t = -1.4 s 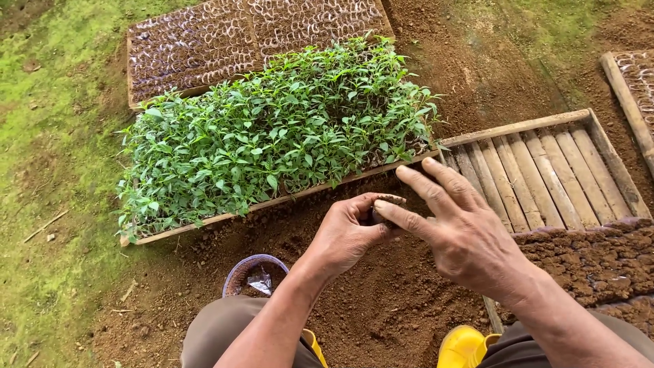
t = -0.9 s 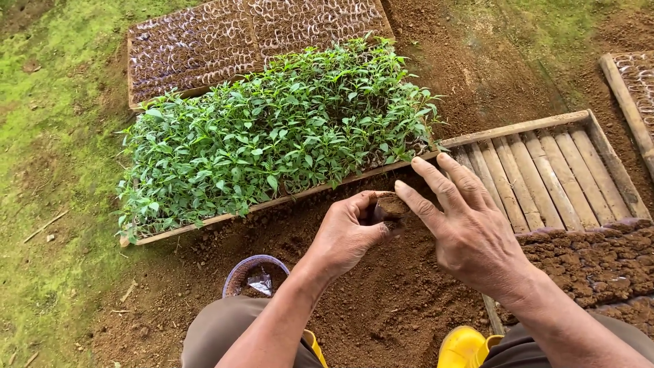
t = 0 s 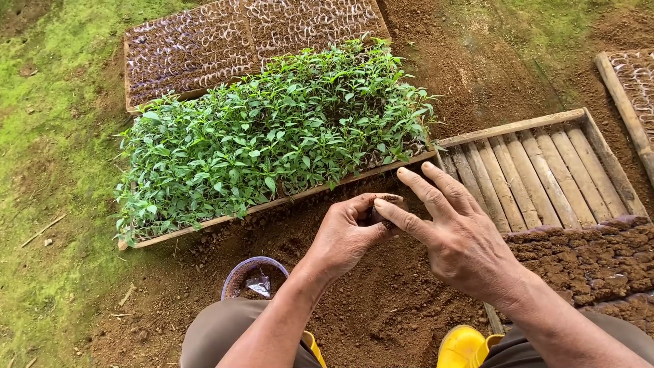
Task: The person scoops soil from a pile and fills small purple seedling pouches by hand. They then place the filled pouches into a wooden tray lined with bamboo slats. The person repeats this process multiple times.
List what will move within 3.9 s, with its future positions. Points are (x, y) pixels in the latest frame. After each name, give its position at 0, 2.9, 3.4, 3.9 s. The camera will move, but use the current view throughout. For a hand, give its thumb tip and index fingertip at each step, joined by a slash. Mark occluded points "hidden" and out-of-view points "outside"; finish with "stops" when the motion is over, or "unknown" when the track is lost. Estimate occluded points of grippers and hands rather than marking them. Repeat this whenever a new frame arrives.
small purple seedling pouch: (383, 213) (548, 228) (556, 224) hidden
right hand: (440, 234)/(383, 201) (575, 236)/(554, 221) (588, 229)/(558, 215) (601, 197)/(594, 192)

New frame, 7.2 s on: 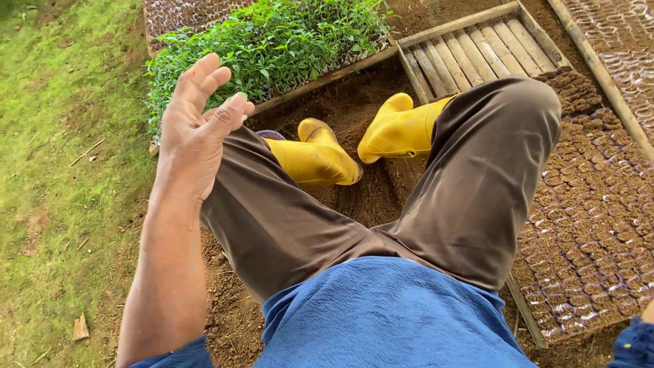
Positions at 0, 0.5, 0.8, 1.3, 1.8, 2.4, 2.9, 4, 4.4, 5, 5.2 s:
small purple seedling pouch: hidden (264, 152) (264, 152) (264, 152) (265, 157) (298, 45) (312, 33) (313, 33) (309, 28) (311, 19) (308, 18)

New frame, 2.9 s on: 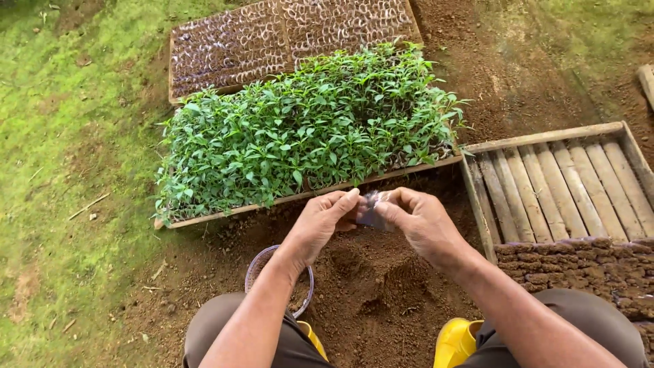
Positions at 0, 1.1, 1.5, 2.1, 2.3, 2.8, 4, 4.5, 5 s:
small purple seedling pouch: (372, 211) (375, 220) (371, 211) (374, 197) (371, 200) (373, 202) (380, 210) (379, 210) (372, 217)
left hand: (357, 192)/(364, 204) (376, 212)/(377, 221) (360, 200)/(363, 221) (350, 194)/(353, 196) (364, 212)/(360, 195) (369, 213)/(366, 208) (372, 227)/(379, 208) (371, 233)/(376, 201) (362, 232)/(367, 209)
right hand: (379, 210)/(384, 222) (375, 200)/(373, 222) (383, 223)/(371, 182) (382, 195)/(381, 206) (380, 199)/(381, 208) (382, 198)/(382, 207) (383, 198)/(382, 208) (384, 200)/(381, 210) (377, 206)/(369, 210)

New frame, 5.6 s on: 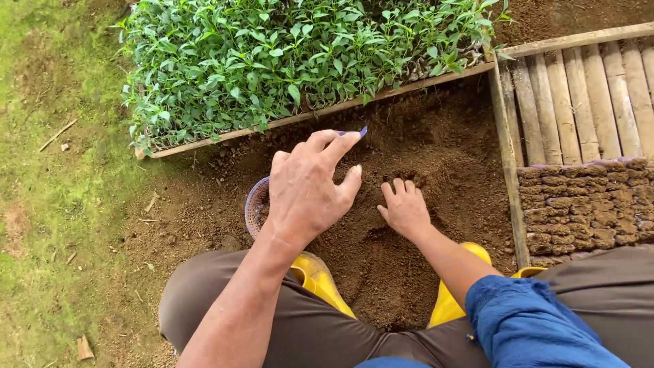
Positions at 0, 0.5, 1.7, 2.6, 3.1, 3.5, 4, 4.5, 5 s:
small purple seedling pouch: (354, 134) (367, 155) (378, 166) (395, 179) (394, 178) (386, 173) (379, 171) stops
left hand: (358, 166)/(359, 135) (367, 187)/(374, 157) (374, 201)/(383, 166) (384, 209)/(398, 182) (385, 208)/(394, 187) (375, 205)/(390, 179) (376, 204)/(386, 173) (370, 205)/(381, 176) (374, 206)/(384, 178)
right hand: (380, 206)/(386, 186) (413, 156)/(400, 167) (424, 141)/(416, 149) (446, 93)/(428, 129) (418, 110)/(401, 147) (414, 147)/(384, 152) (401, 199)/(420, 170) (418, 165)/(403, 160) (417, 145)/(406, 144)

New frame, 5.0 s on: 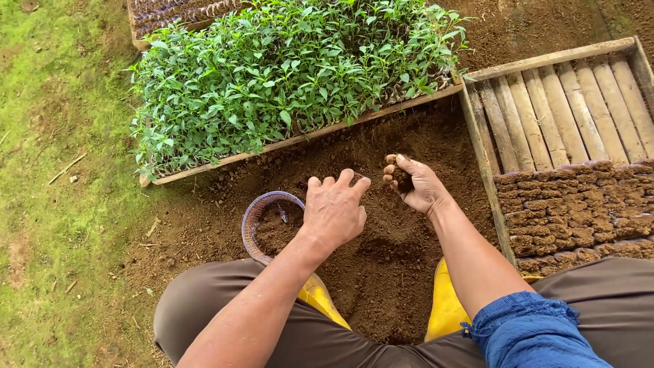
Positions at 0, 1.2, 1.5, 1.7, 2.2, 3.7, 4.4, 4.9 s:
small purple seedling pouch: (360, 180) (361, 181) (361, 180) (361, 180) (361, 180) (371, 182) (364, 175) (364, 161)
left hand: (358, 208)/(366, 183) (359, 210)/(367, 185) (360, 212)/(367, 185) (360, 212)/(367, 185) (361, 213)/(367, 186) (356, 211)/(375, 192) (350, 200)/(364, 177) (347, 175)/(363, 142)
right hand: (397, 156)/(388, 156) (404, 145)/(384, 147) (400, 149)/(386, 146) (401, 145)/(385, 148) (411, 136)/(381, 146) (368, 142)/(347, 135) (389, 163)/(358, 171) (361, 174)/(353, 162)

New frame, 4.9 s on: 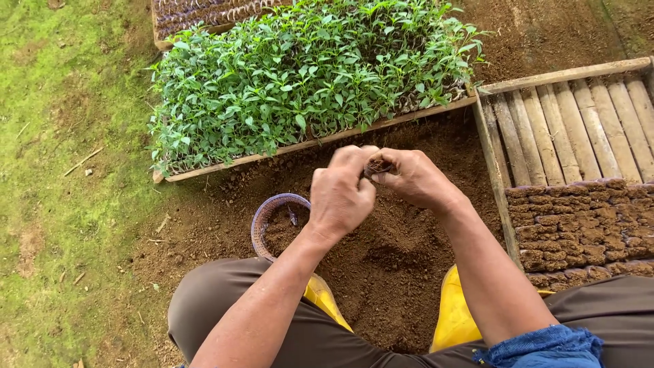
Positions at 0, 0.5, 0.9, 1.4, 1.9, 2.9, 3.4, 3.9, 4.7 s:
small purple seedling pouch: (378, 168) (375, 167) (378, 164) (377, 169) (373, 160) (424, 177) (424, 176) (416, 172) (400, 148)
left hand: (360, 181)/(379, 149) (389, 190)/(381, 155) (389, 183)/(384, 157) (384, 189)/(384, 160) (387, 177)/(382, 149) (435, 203)/(438, 174) (432, 199)/(435, 178) (439, 184)/(439, 165) (414, 167)/(417, 151)
right hand: (374, 180)/(367, 168) (366, 178)/(368, 165) (409, 154)/(372, 151) (414, 141)/(386, 128) (376, 238)/(376, 221) (472, 62)/(472, 103) (439, 88)/(452, 129) (447, 91)/(429, 147) (424, 145)/(394, 133)

